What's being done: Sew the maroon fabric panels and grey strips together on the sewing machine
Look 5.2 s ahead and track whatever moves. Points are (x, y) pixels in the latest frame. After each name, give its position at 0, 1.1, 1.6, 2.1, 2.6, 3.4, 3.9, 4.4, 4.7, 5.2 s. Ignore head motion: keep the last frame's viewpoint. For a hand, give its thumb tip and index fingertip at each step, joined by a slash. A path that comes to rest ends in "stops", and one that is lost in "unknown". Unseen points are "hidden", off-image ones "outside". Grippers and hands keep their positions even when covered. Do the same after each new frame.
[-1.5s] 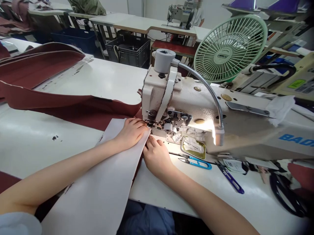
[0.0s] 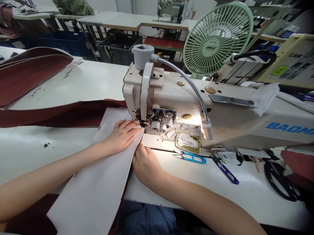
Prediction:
grey-backed fabric panel: (101, 171) (113, 144) (114, 144) (115, 146) (115, 144) (112, 146) (115, 150) (114, 148) (117, 142) (119, 133)
long maroon fabric assembly: (69, 116) (74, 103) (90, 103) (92, 102) (86, 102) (68, 106) (76, 104) (74, 104) (74, 102) (72, 102)
white printed label: hidden hidden hidden (238, 164) (223, 158) (139, 132) (142, 132) (141, 132) (141, 131) (137, 125)
left hand: (133, 135)/(141, 131) (131, 138)/(140, 138) (129, 140)/(140, 140) (130, 141)/(140, 140) (130, 141)/(141, 141) (130, 139)/(142, 137) (131, 138)/(144, 134) (130, 137)/(144, 133) (133, 133)/(143, 130) (126, 153)/(141, 139)
right hand: (136, 159)/(134, 155) (136, 157)/(135, 156) (192, 159)/(188, 156) (232, 161)/(229, 162) (219, 163)/(214, 165) (142, 147)/(136, 144) (142, 150)/(137, 148) (142, 149)/(137, 144) (143, 146)/(137, 140) (142, 157)/(140, 150)

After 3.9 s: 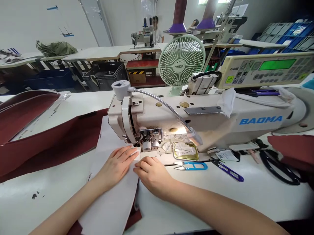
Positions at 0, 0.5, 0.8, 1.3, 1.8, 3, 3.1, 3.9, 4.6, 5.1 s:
grey-backed fabric panel: (112, 180) (111, 178) (112, 170) (113, 160) (112, 157) (112, 145) (112, 141) (113, 126) (113, 116) (114, 116)
long maroon fabric assembly: (64, 142) (62, 142) (62, 140) (59, 141) (55, 144) (58, 138) (59, 136) (68, 128) (67, 122) (68, 121)
white printed label: (137, 152) (135, 152) (136, 151) (130, 147) (131, 146) hidden hidden hidden hidden hidden
left hand: (127, 162)/(139, 154) (125, 161)/(139, 153) (128, 156)/(138, 150) (124, 180)/(137, 161) (120, 200)/(130, 182) (124, 178)/(134, 172) (125, 173)/(134, 167) (129, 153)/(135, 154) (132, 144)/(134, 146) (133, 146)/(135, 147)
right hand: (140, 172)/(134, 171) (140, 170)/(134, 167) (141, 167)/(133, 162) (142, 180)/(138, 173) (135, 204)/(138, 201) (131, 193)/(127, 186) (134, 189)/(129, 180) (139, 168)/(132, 161) (139, 164)/(132, 160) (140, 164)/(132, 160)

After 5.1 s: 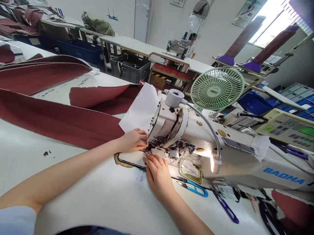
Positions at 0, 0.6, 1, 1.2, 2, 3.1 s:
grey-backed fabric panel: (141, 112) (137, 114) (95, 128) (88, 129) (112, 112) (109, 125)
long maroon fabric assembly: (103, 101) (85, 112) (7, 144) outside (88, 125) (89, 137)
white printed label: hidden hidden (110, 117) (102, 119) hidden hidden
left hand: (147, 147)/(147, 148) (99, 116)/(92, 107) (34, 180)/(42, 164) (60, 165)/(84, 147) (129, 142)/(133, 132) (119, 160)/(127, 157)
right hand: (149, 166)/(143, 159) (150, 167)/(143, 161) (149, 168)/(142, 162) (148, 169)/(142, 162) outside/(181, 220) unknown

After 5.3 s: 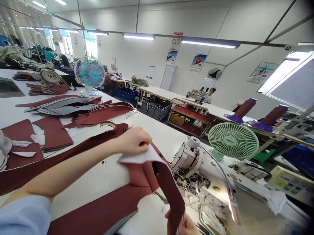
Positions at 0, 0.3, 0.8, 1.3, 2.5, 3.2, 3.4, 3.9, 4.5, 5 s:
grey-backed fabric panel: (152, 160) (150, 158) (147, 145) (141, 145) (142, 151) stops
long maroon fabric assembly: (101, 140) (102, 145) (102, 142) (114, 142) (119, 146) (121, 146) (121, 146) (119, 146) (118, 146) (121, 146)
left hand: (145, 143)/(143, 145) (140, 178)/(160, 175) (142, 136)/(145, 134) (155, 175)/(159, 173) (160, 180)/(163, 182) (160, 182)/(163, 185) (159, 182)/(162, 186) (160, 182)/(164, 186) stops
right hand: (170, 224)/(165, 215) (153, 173)/(153, 172) (149, 192)/(147, 174) (148, 198)/(143, 185) (151, 203)/(149, 190) (151, 205)/(148, 192) (150, 205)/(148, 192) (155, 204)/(151, 191) stops

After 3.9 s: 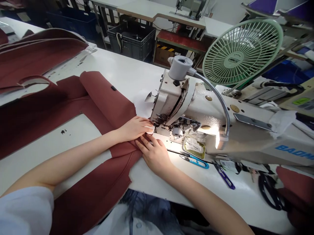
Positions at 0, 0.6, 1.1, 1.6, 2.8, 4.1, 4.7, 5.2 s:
white printed label: (149, 97) (150, 97) (150, 98) (150, 97) hidden hidden (146, 91) (142, 88)
small white tag: hidden hidden hidden hidden hidden hidden (197, 148) (161, 138)
left hand: (146, 130)/(152, 132) (147, 130)/(152, 132) (148, 131)/(152, 134) (148, 126)/(151, 130) (151, 127)/(152, 130) (145, 134)/(145, 136) (151, 130)/(145, 132) (146, 134)/(146, 139)
right hand: (142, 150)/(137, 141) (142, 150)/(137, 141) (141, 151)/(137, 141) (143, 150)/(142, 141) (146, 147)/(144, 138) (147, 148)/(146, 137) (199, 151)/(196, 150) (169, 142)/(167, 145)

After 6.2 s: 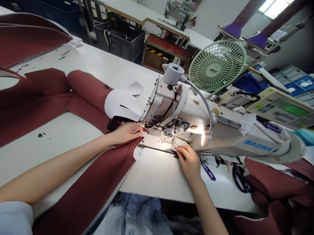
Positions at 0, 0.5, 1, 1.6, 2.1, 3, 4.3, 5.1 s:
grey-backed fabric panel: (104, 97) (103, 97) (101, 96) (103, 97) (105, 97) (106, 97) (107, 96) (112, 97)
long maroon fabric assembly: (49, 104) (44, 105) (37, 105) (41, 104) (47, 103) (52, 104) (49, 104) (56, 104)
left hand: (145, 132)/(137, 138) (144, 132)/(137, 137) (144, 132)/(140, 136) (145, 134)/(141, 134) (143, 129)/(141, 130) (141, 129)/(140, 131) (144, 134)/(144, 136) (145, 135)/(143, 138)
right hand: (179, 151)/(175, 149) (178, 149)/(174, 143) (146, 134)/(148, 136) (147, 135)/(148, 137) (148, 133)/(147, 134) (149, 131)/(148, 132) (142, 145)/(141, 143) (141, 147)/(140, 143)

